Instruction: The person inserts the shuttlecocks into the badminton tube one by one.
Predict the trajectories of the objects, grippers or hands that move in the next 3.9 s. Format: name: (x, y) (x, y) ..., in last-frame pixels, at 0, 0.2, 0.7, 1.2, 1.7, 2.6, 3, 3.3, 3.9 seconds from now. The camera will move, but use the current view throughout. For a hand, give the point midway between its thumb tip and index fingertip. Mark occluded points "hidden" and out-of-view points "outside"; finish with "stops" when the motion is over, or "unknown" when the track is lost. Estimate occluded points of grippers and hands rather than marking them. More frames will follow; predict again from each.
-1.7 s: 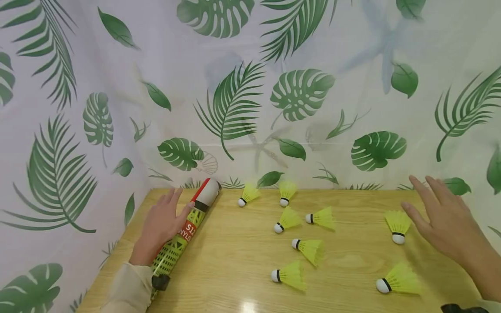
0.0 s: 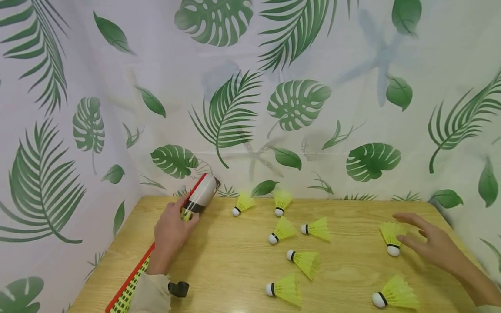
red and yellow shuttlecock tube: (163, 246) (166, 236) (178, 213) (188, 208) (195, 208) (199, 210) (201, 211) (202, 212) (207, 214)
yellow shuttlecock: (393, 237) (393, 237) (393, 238) (403, 244) (408, 231) (403, 198) (397, 187) (379, 179) (350, 174)
left hand: (206, 199) (206, 191) (209, 186) (217, 188) (226, 188) (228, 192) (232, 194) (233, 195) (237, 197)
right hand: (390, 218) (390, 219) (391, 221) (401, 226) (412, 217) (416, 192) (411, 184) (395, 177) (369, 176)

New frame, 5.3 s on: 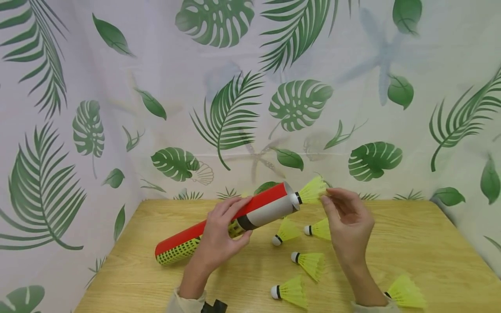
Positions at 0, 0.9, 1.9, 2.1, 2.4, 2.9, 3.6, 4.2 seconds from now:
red and yellow shuttlecock tube: (225, 224) (226, 225) (224, 223) (223, 223) (221, 223) (216, 224) (210, 221) (205, 220)
yellow shuttlecock: (311, 192) (293, 196) (289, 194) hidden hidden hidden hidden hidden
left hand: (260, 210) (261, 211) (260, 211) (258, 210) (255, 208) (252, 207) (245, 204) (239, 200)
right hand: (326, 193) (303, 202) (299, 204) (308, 204) (339, 208) (383, 232) (417, 256) (409, 265)

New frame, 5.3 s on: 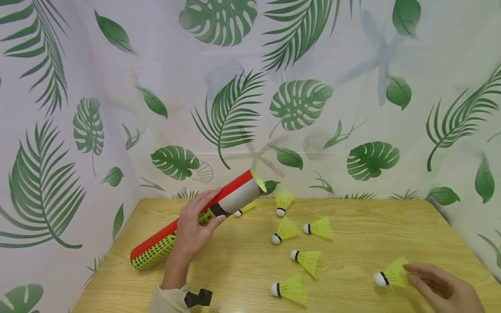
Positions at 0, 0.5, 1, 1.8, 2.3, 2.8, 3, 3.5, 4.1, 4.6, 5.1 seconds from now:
yellow shuttlecock: (393, 275) (377, 250) (353, 225) (323, 195) (297, 182) (282, 177) (278, 179) (274, 182) (269, 185) (269, 184) hidden
right hand: (401, 259) (385, 240) (363, 221) (332, 192) (309, 181) (291, 179) (285, 182) (279, 187) (275, 189) (275, 190) (293, 189)

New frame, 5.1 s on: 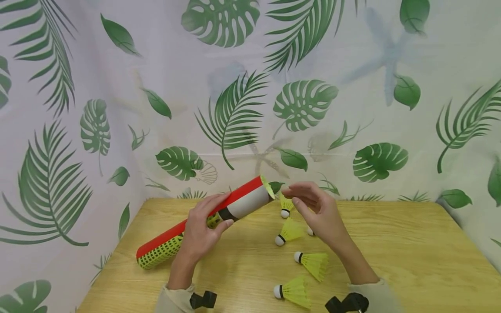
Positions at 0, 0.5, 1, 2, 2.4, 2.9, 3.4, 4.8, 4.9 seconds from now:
yellow shuttlecock: (312, 231) (312, 231) (312, 231) (323, 232) (324, 230) (325, 220) (322, 207) (284, 189) (282, 188)
right hand: (296, 191) (324, 199) (338, 206) (330, 221) (332, 220) (336, 211) (333, 200) (298, 183) (295, 184)

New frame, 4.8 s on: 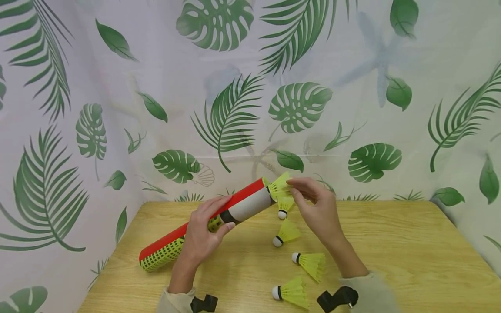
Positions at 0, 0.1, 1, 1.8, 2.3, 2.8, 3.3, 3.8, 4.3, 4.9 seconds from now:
yellow shuttlecock: (309, 263) (309, 263) (309, 263) (309, 263) (309, 263) (309, 263) (309, 263) (306, 260) (309, 259) (313, 234)
right hand: (294, 184) (291, 184) (279, 193) (280, 192) (307, 205) (322, 230) (318, 242) (314, 244) (316, 244) (322, 224)

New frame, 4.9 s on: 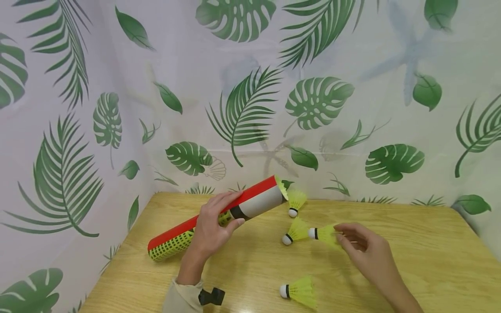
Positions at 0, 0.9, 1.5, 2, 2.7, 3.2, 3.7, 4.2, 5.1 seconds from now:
red and yellow shuttlecock tube: (217, 219) (222, 221) (224, 222) (229, 224) (231, 225) (232, 224) (227, 222) (223, 223) (221, 221)
yellow shuttlecock: (326, 235) (316, 197) (307, 198) (304, 198) (302, 197) (302, 198) hidden hidden hidden
left hand: (253, 201) (258, 205) (260, 207) (266, 209) (269, 211) (269, 211) (265, 209) (261, 207) (259, 205)
right hand: (336, 226) (331, 196) (320, 196) (315, 200) (307, 204) (307, 203) (312, 200) (317, 227) (305, 271)

